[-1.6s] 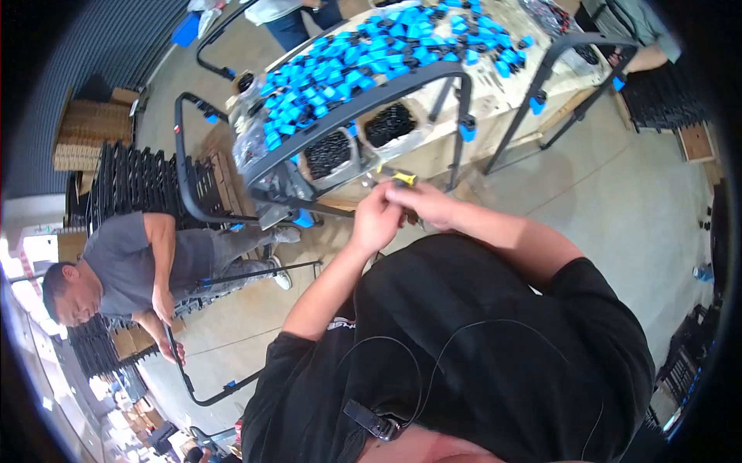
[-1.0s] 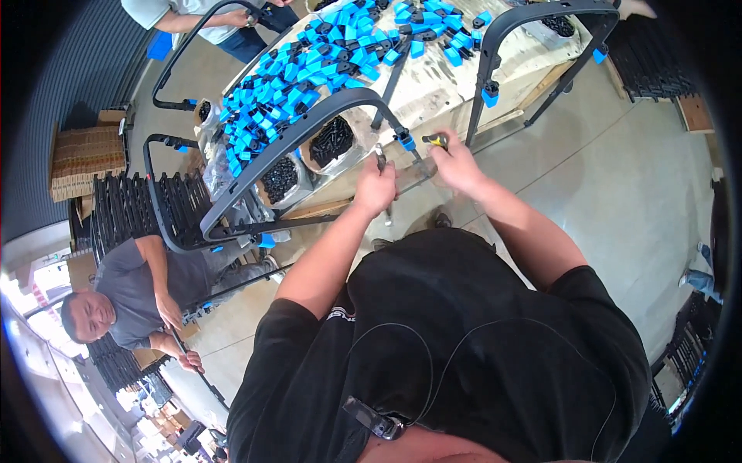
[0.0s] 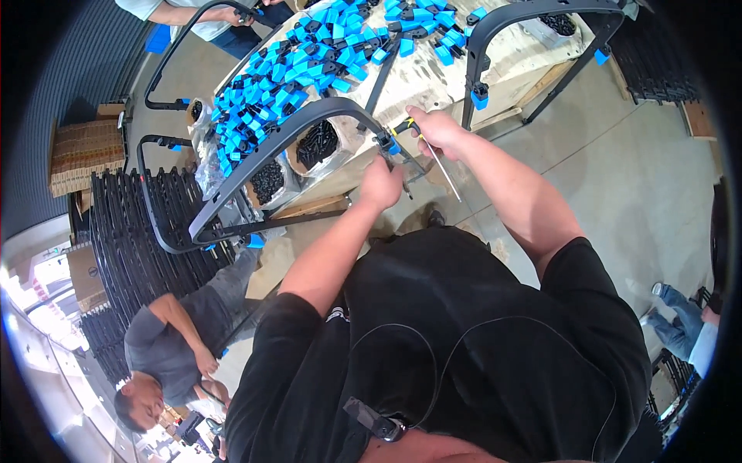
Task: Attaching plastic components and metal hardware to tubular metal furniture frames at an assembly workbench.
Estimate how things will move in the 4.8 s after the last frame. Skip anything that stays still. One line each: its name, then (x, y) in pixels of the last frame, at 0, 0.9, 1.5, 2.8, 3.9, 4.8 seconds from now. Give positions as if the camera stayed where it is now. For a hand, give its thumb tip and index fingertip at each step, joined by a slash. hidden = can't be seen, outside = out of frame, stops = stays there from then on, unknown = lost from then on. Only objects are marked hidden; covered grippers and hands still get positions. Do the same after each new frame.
silver ratchet wrench: (397, 176) (392, 159) (405, 179) (399, 178) stops
left hand: (398, 169)/(392, 168) (412, 160)/(414, 164) (414, 172)/(414, 175) (406, 169)/(406, 166) (406, 169)/(398, 164) (404, 169)/(398, 164)
right hand: (410, 116)/(413, 139) (405, 127)/(417, 137) (400, 124)/(416, 134) (400, 128)/(413, 129) (425, 161)/(432, 158) (429, 174)/(434, 175)

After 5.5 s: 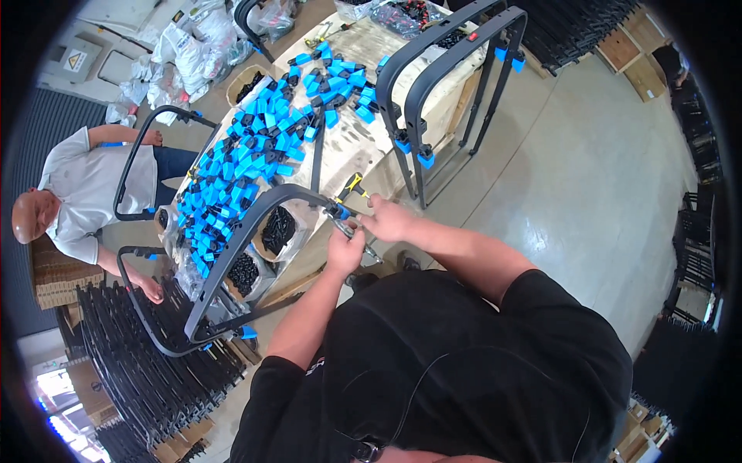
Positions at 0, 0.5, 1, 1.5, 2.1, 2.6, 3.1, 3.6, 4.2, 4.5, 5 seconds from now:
yellow and black T-handle hex key: (355, 186) (356, 186) (357, 181) (399, 160) (265, 267) (241, 268) stops
silver ratchet wrench: (352, 235) (356, 238) (355, 239) (286, 271) (258, 283) stops
black tubular frame with blue clips: (230, 249) (230, 249) (230, 249) (230, 249) (230, 249) (229, 269) (255, 252) (245, 274) (277, 244) (284, 232) (284, 215)
left hand: (360, 231)/(356, 230) (363, 231)/(356, 229) (356, 227)/(356, 229) (296, 270)/(291, 267) (276, 312)/(266, 310) (253, 320)/(250, 322) (255, 318)/(260, 323) (250, 332)/(254, 340) (272, 317)/(253, 312) (266, 314)/(248, 307) (267, 311)/(250, 304)
right hand: (361, 221)/(375, 204) (370, 231)/(379, 201) (368, 210)/(372, 205) (399, 179)/(398, 183) (268, 275)/(276, 282) (349, 230)/(365, 213) (354, 212)/(378, 202) (337, 220)/(349, 216) (382, 196)/(378, 172) (384, 183)/(380, 169) (382, 175)/(385, 163)

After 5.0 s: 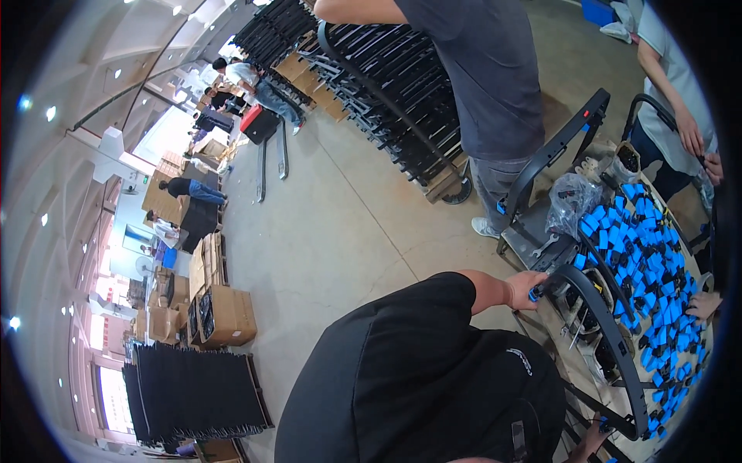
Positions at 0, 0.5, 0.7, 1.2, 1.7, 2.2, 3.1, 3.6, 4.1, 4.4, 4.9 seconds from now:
black tubular frame with blue clips: (614, 338) (614, 337) (608, 324) (614, 345) stops
red and black rocker switch: hidden hidden hidden hidden hidden hidden (632, 240) (633, 331) (627, 349) stops
red and black rocker switch: hidden hidden hidden hidden hidden hidden (603, 248) (599, 343) hidden hidden hidden
left hand: (534, 303)/(543, 282) (529, 306)/(543, 281) (518, 294)/(530, 280) (563, 203)/(561, 197) (568, 209)/(561, 193) (566, 206)/(562, 194) (619, 233)/(623, 232) (623, 308)/(628, 323) (614, 344)/(623, 337) (602, 348)/(627, 337) (596, 334)/(624, 326)
right hand: (603, 416)/(609, 416) (690, 282)/(692, 276) (651, 280)/(655, 278) (633, 297)/(638, 291) (632, 298)/(637, 289) (632, 298)/(637, 290) (634, 295)/(638, 289) (636, 288)/(640, 284) (637, 289)/(639, 286) (638, 288)/(641, 285) (647, 284)/(650, 280)

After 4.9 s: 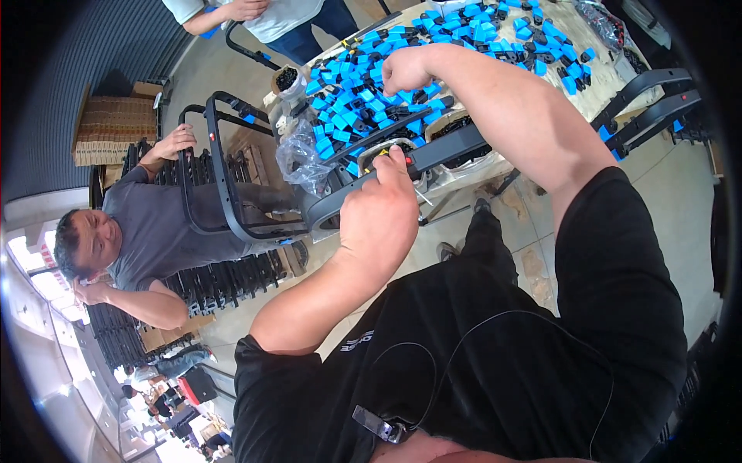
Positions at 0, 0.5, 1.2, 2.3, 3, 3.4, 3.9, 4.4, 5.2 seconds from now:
red and black rocker switch: hidden (316, 237) (601, 179) (663, 112) hidden hidden hidden (678, 81) (674, 74)
left hand: (389, 194)/(389, 153) (323, 235)/(314, 208) (601, 184)/(598, 157) (658, 117)/(650, 93) (686, 109)/(686, 99) (683, 100)/(681, 90) (682, 96)/(677, 86) (674, 83)/(669, 76) (669, 85)/(666, 67)
right hand: (386, 94)/(389, 85) (530, 96)/(537, 82) unknown

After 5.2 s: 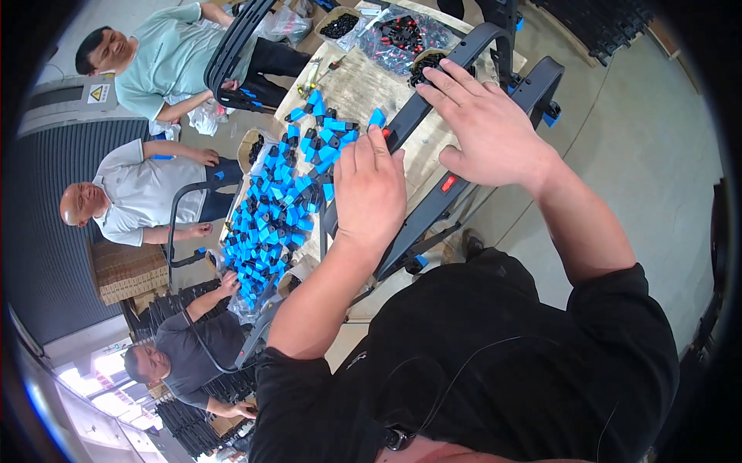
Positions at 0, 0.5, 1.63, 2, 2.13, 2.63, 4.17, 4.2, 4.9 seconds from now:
black tubular frame with blue clips: (257, 330) (257, 330) (284, 358) (305, 370) (350, 360) (502, 210) (372, 292) stops
black tubular frame with blue clips: (255, 386) (255, 386) (255, 386) (255, 386) (255, 386) (255, 386) (254, 394) (254, 397) (281, 414)
red and black rocker switch: (242, 354) hidden (266, 379) (281, 392) (318, 379) (482, 231) hidden hidden hidden
left hand: (393, 155)/(375, 131) (365, 188)/(345, 160) (255, 365)/(267, 372) (270, 376)/(273, 377) (313, 377)/(299, 370) (461, 275)/(433, 263) (275, 387)/(272, 388) (275, 390)/(273, 391) (272, 430)/(262, 430)
right hand: (455, 142)/(433, 86) (435, 131)/(413, 91) (319, 330)/(320, 329) (399, 326)/(402, 333) (478, 279)/(481, 279) (575, 104)/(567, 81) (460, 266)/(457, 259) (432, 288)/(430, 282) (325, 386)/(321, 382)

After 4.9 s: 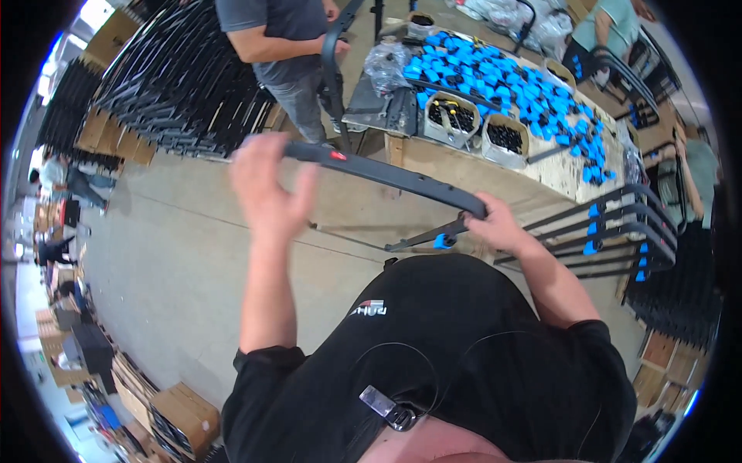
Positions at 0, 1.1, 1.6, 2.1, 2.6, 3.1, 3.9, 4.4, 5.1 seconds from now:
yellow and black T-handle hex key: (450, 113) (450, 113) (450, 113) (450, 113) (449, 115) (408, 112) (362, 124) (366, 123) (359, 121)
silver ratchet wrench: (445, 122) (445, 122) (445, 122) (445, 122) (461, 138) (468, 141) (454, 182) (435, 184) (428, 181)
black tubular frame with blue clips: (377, 171) (504, 137) (492, 102) (497, 93) stops
left hand: (314, 168)/(290, 144) (352, 88)/(361, 100) (378, 64)/(385, 76) (394, 67)/(400, 78) (379, 95)/(375, 86) (405, 120)/(404, 106) (365, 117)/(363, 123) (375, 123)/(374, 122) (367, 115)/(363, 120)
right hand: (466, 220)/(467, 211) (556, 177)/(562, 179) (558, 142)/(563, 140) (445, 137)/(466, 125) (458, 151)/(459, 154) (460, 155)/(464, 148) (442, 186)/(445, 194) (427, 189)/(432, 198) (419, 185)/(420, 189)

